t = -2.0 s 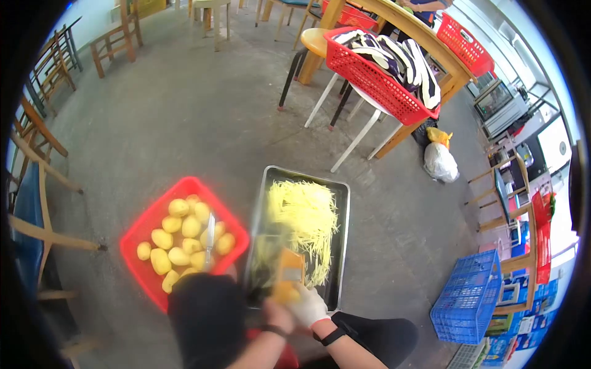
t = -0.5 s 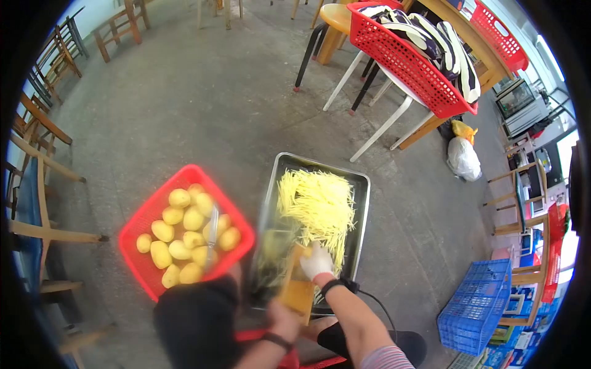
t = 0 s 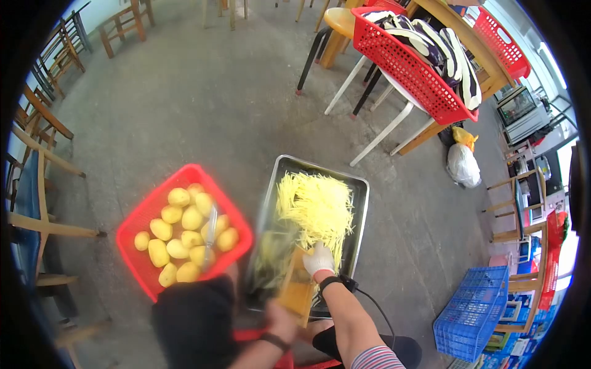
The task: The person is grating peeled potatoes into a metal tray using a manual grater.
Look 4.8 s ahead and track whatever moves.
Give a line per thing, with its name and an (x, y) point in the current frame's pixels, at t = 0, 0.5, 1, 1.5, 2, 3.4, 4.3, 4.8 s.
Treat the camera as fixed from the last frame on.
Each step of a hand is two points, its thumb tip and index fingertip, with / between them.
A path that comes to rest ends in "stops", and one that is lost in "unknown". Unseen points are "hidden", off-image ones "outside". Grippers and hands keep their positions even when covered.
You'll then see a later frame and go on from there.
peeled potato: hidden hidden (303, 259) (303, 273) (302, 290) hidden (308, 275) (305, 281)
left hand: (275, 294)/(289, 291) (280, 292)/(285, 292) (280, 295)/(286, 297) (277, 295)/(286, 295) (287, 294)/(288, 296) (285, 291)/(288, 294) (285, 294)/(292, 296) (279, 289)/(285, 290)
right hand: (306, 255)/(314, 249) (304, 256)/(312, 249) (301, 262)/(308, 254) (296, 275)/(304, 266) (295, 290)/(304, 278) (311, 258)/(318, 258) (306, 275)/(316, 273) (306, 275)/(311, 265)

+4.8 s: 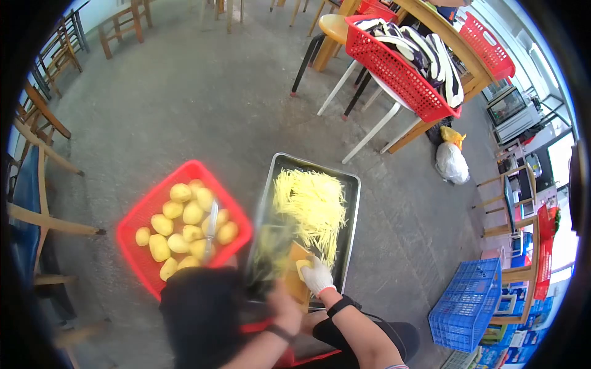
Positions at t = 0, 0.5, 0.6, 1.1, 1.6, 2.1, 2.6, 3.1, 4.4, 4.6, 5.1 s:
wooden grater board: (296, 275) (285, 273) (283, 274) (289, 270) (292, 268) (293, 275) (288, 270) (290, 264) (293, 271) stops
peeled potato: (303, 269) (283, 287) (287, 271) (289, 281) (289, 287) (301, 266) (296, 286) (291, 280) (296, 264) (296, 262) hidden
left hand: (279, 277)/(285, 279) (267, 290)/(274, 290) (267, 290)/(275, 290) (272, 288)/(280, 284) (270, 287)/(279, 284) (275, 285)/(284, 281) (275, 284)/(282, 284) (272, 283)/(279, 282) (276, 284)/(283, 279) (276, 281)/(283, 276) (275, 280)/(284, 274)
right hand: (304, 263)/(309, 254) (282, 285)/(290, 275) (284, 271)/(293, 264) (285, 279)/(292, 272) (288, 283)/(295, 275) (304, 255)/(302, 251) (295, 282)/(301, 276) (290, 279)/(299, 270) (298, 247)/(304, 242) (297, 260)/(301, 250) (300, 256)/(303, 246)

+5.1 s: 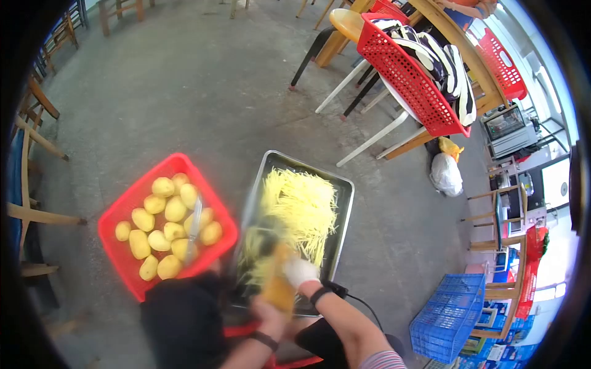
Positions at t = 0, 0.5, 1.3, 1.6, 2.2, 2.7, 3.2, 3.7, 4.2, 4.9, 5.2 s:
peeled potato: hidden hidden (286, 274) (287, 276) (286, 272) (285, 268) (283, 288) (283, 277) (284, 268) (289, 273) (292, 272)
right hand: (286, 263)/(289, 252) (285, 254)/(289, 247) (293, 263)/(288, 262) (290, 272)/(296, 268) (287, 258)/(293, 250) (286, 268)/(292, 261) (282, 284)/(285, 273) (284, 280)/(288, 267) (286, 270)/(290, 260) (287, 278)/(295, 261) (291, 275)/(299, 263)

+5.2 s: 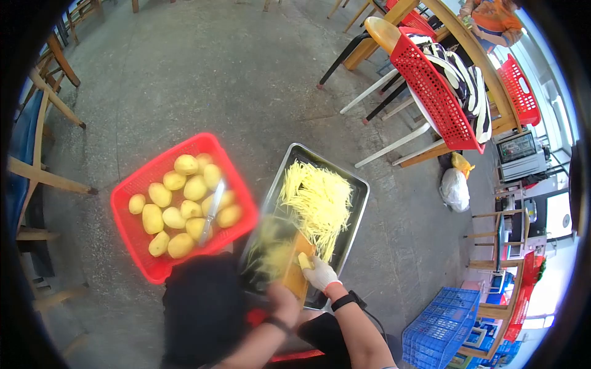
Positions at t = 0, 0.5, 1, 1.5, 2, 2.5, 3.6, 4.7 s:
wooden grater board: (296, 268) (296, 267) (295, 265) (294, 265) (296, 264) (299, 262) (304, 302) (288, 277)
peeled potato: (305, 262) (302, 270) (302, 260) hidden hidden hidden (376, 296) (398, 298)
left hand: (281, 275)/(287, 276) (282, 278)/(287, 277) (280, 278)/(285, 279) (276, 276)/(285, 277) (281, 277)/(283, 278) (282, 275)/(286, 274) (295, 290)/(306, 283) (289, 259)/(293, 252)
right hand: (304, 265)/(311, 255) (300, 278)/(314, 260) (301, 262)/(308, 252) (296, 271)/(303, 260) (295, 268)/(300, 256) (293, 281)/(297, 267) (392, 293)/(377, 292) (412, 296)/(398, 302)

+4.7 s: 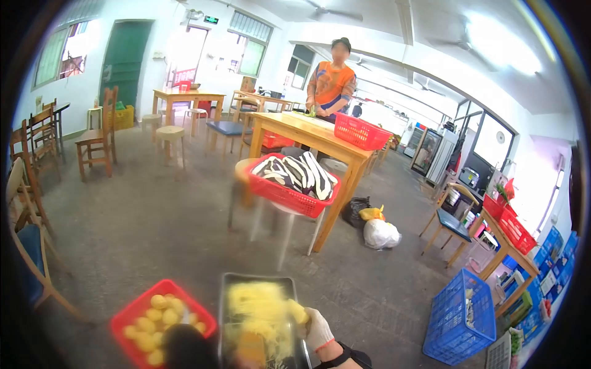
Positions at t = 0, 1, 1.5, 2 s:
peeled potato: (297, 312) (289, 309) (292, 309) (284, 309)
left hand: (242, 336)/(246, 334) (254, 335)/(262, 333) (240, 349)/(245, 345) (237, 352)/(240, 350)
right hand: (307, 306)/(300, 314) (298, 303)/(292, 310) (300, 303)/(294, 311) (293, 302)/(287, 309)

